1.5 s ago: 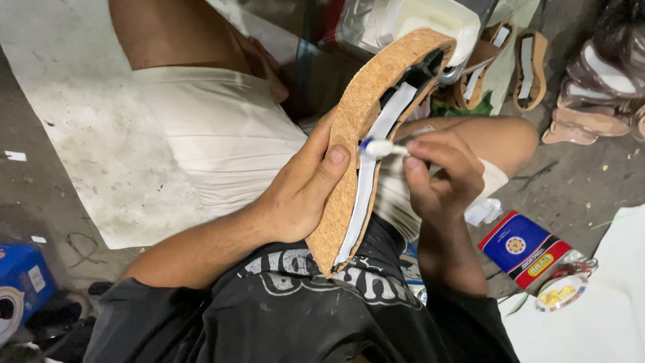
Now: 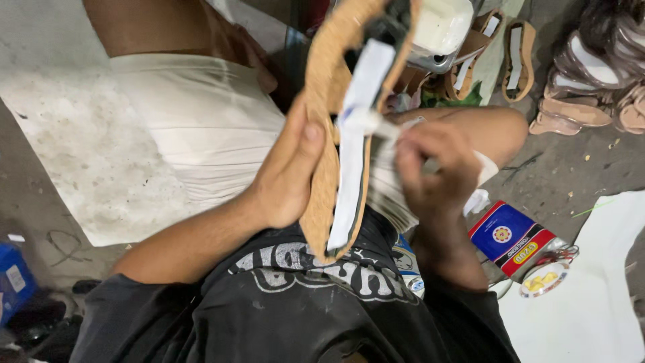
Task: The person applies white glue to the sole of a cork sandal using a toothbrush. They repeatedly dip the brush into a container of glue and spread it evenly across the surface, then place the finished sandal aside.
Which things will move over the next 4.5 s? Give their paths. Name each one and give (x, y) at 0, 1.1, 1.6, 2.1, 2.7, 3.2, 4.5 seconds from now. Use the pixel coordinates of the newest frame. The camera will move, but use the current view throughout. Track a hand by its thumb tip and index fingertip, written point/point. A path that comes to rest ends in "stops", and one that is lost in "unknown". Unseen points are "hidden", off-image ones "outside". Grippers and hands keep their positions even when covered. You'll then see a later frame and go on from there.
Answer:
white and blue toothbrush: (395, 133) (416, 143) (385, 179) (383, 181) (393, 174) (439, 169) (382, 167)
cork wedge sandal sole with white strip: (351, 123) (337, 83) (341, 90) (342, 88) (341, 93) (334, 95) (365, 128)
left hand: (313, 126)/(337, 83) (306, 108)/(312, 64) (322, 121)/(318, 68) (316, 111)/(322, 62) (318, 111)/(337, 71) (314, 121)/(312, 67) (305, 96)/(345, 108)
right hand: (408, 148)/(416, 141) (420, 144)/(425, 133) (386, 165)/(391, 158) (385, 176)/(392, 171) (393, 170)/(400, 165) (442, 151)/(447, 144) (391, 164)/(400, 156)

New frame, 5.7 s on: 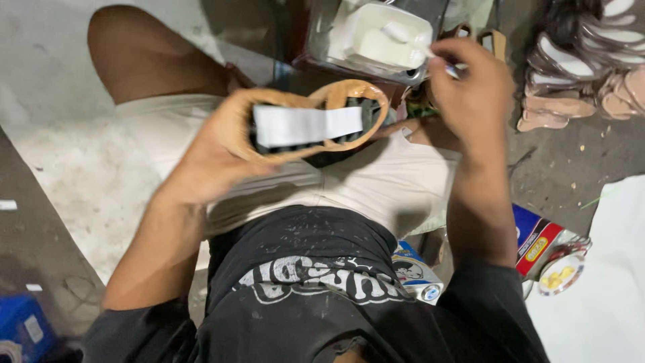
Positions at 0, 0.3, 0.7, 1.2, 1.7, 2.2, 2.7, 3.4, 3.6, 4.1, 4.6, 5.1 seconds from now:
white and blue toothbrush: (427, 51) (420, 54) (441, 106) (404, 109) (387, 128) (362, 169) (381, 163) (440, 103) (396, 145) (362, 163) (362, 177) (364, 168)
cork wedge sandal sole with white strip: (307, 123) (264, 88) (314, 135) (341, 157) (334, 156) (328, 150) (295, 120) (297, 117) (325, 119) (338, 122) (328, 116) (335, 118)
left hand: (275, 174)/(275, 108) (211, 60)/(262, 53) (269, 76)/(281, 24) (316, 109)/(323, 48) (305, 104)/(309, 51) (290, 101)/(298, 49) (257, 65)/(287, 61) (262, 113)/(297, 94) (285, 122)/(295, 79) (298, 138)/(300, 87) (297, 142)/(294, 88) (300, 144)/(299, 91)
right hand: (434, 59)/(438, 45) (418, 52)/(422, 43) (444, 110)/(447, 96) (412, 112)/(420, 102) (389, 133)/(397, 123) (382, 151)/(381, 145) (386, 146)/(388, 136) (442, 104)/(445, 95) (401, 143)/(403, 132) (368, 164)/(372, 157) (368, 173)/(372, 168) (369, 167)/(373, 160)

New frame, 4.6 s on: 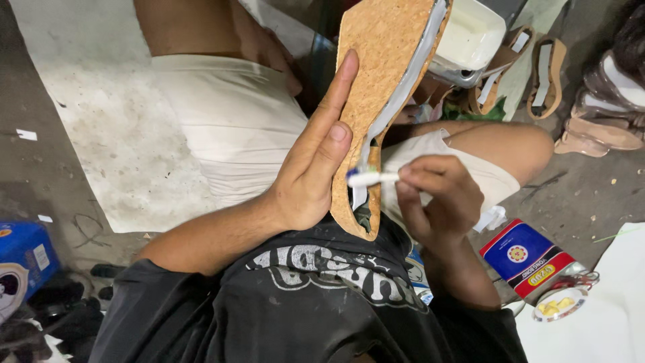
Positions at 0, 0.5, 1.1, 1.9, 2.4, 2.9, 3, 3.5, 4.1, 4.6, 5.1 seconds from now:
white and blue toothbrush: (397, 176) (400, 166) (425, 215) (467, 126) (387, 163) (390, 183) (386, 173) (383, 182) (394, 193) (411, 186) (407, 183)
cork wedge sandal sole with white strip: (381, 106) (389, 109) (380, 102) (365, 78) (390, 86) (384, 87) (386, 85) (381, 89) (377, 91) (377, 91) (358, 87)
left hand: (343, 130)/(346, 69) (347, 132)/(353, 72) (332, 112)/(338, 63) (296, 85)/(339, 54) (322, 106)/(355, 64) (314, 98)/(353, 64) (314, 97)/(352, 64) (312, 90)/(355, 63) (307, 86)/(356, 66) (307, 83)/(364, 75) (288, 84)/(340, 61)
right hand: (405, 173)/(411, 168) (406, 166)/(413, 160) (442, 200)/(438, 188) (463, 138)/(464, 130) (391, 167)/(397, 156) (394, 181)/(395, 172) (392, 177)/(394, 168) (393, 182)/(394, 175) (398, 188)/(397, 180) (416, 189)/(415, 176) (416, 193)/(414, 183)

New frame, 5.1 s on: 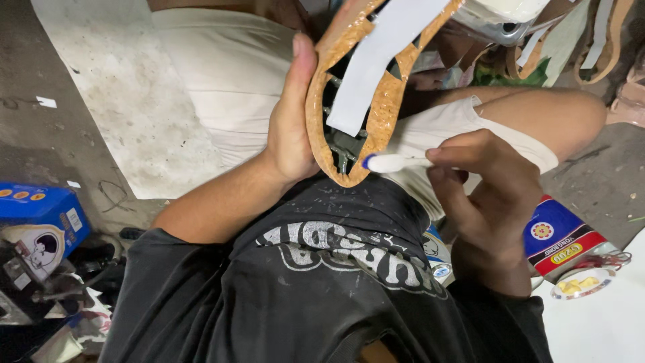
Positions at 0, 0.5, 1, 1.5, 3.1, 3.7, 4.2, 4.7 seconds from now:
white and blue toothbrush: (428, 161) (487, 171) (402, 162) (420, 203) (341, 73) (386, 40) (460, 22) outside
cork wedge sandal sole with white strip: (378, 48) (373, 49) (368, 49) (363, 19) (50, 41) hidden hidden hidden
left hand: (297, 43)/(358, 17) (277, 55)/(346, 22) (278, 65)/(341, 9) (268, 39)/(349, 18) (106, 47)/(104, 50) unknown
right hand: (437, 173)/(437, 161) (482, 185)/(488, 175) (413, 143)/(418, 137) (437, 200)/(439, 184) (263, 57)/(286, 51) (346, 21)/(353, 31) (388, 25)/(417, 21) outside

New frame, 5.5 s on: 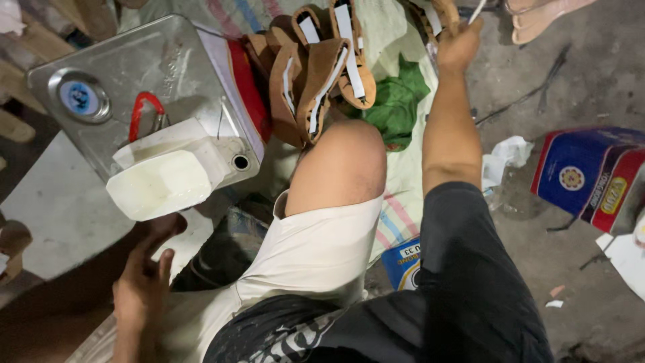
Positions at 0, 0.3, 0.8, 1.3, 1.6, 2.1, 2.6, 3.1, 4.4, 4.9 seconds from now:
white and blue toothbrush: (478, 10) (499, 32) (246, 203) (128, 183) (168, 208) (125, 314) (126, 308) (148, 334) (115, 336) (90, 240)
cork wedge sandal sole with white strip: (435, 15) outside (236, 309) (177, 279) (153, 290) (192, 318) (192, 324) (187, 329) (187, 317) (159, 281)
left hand: (168, 258)/(152, 241) (166, 304)/(147, 259) (175, 313)/(241, 288) (86, 324)/(143, 285) (55, 342)/(118, 300) outside/(140, 312) outside/(139, 320) outside/(136, 329) outside/(147, 319) (82, 328)/(121, 297)
right hand: (448, 1)/outside (433, 41)/(463, 33) (242, 240)/(248, 227) (132, 181)/(114, 175) (165, 205)/(163, 199) (131, 314)/(117, 308) (141, 309)/(130, 312) (157, 325)/(143, 335) (124, 326)/(109, 334) (102, 241)/(88, 238)

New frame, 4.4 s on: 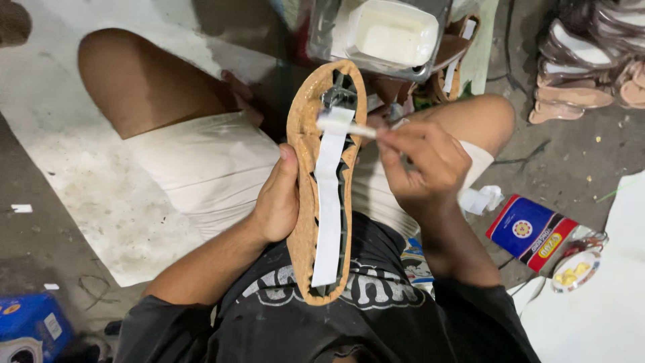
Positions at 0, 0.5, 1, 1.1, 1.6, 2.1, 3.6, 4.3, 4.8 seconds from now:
white and blue toothbrush: (373, 132) (410, 48) (429, 85) (412, 106) (367, 147) (372, 180) (431, 89) (356, 174) (358, 173)
cork wedge sandal sole with white strip: (326, 179) (297, 139) (298, 132) (308, 136) (327, 149) (317, 137) (284, 93) (306, 104) (309, 107)
left hand: (282, 147)/(339, 150) (266, 121)/(315, 120) (272, 134)/(294, 112) (280, 140)/(297, 111) (303, 161)/(311, 115) (296, 155)/(298, 106) (257, 125)/(277, 97) (284, 136)/(288, 94) (282, 137)/(291, 94)
right hand: (385, 129)/(387, 124) (416, 56)/(416, 46) (434, 86)/(435, 76) (419, 112)/(420, 102) (375, 154)/(376, 144) (372, 176)/(374, 168) (435, 86)/(438, 77) (356, 173)/(358, 162) (363, 172)/(366, 167)

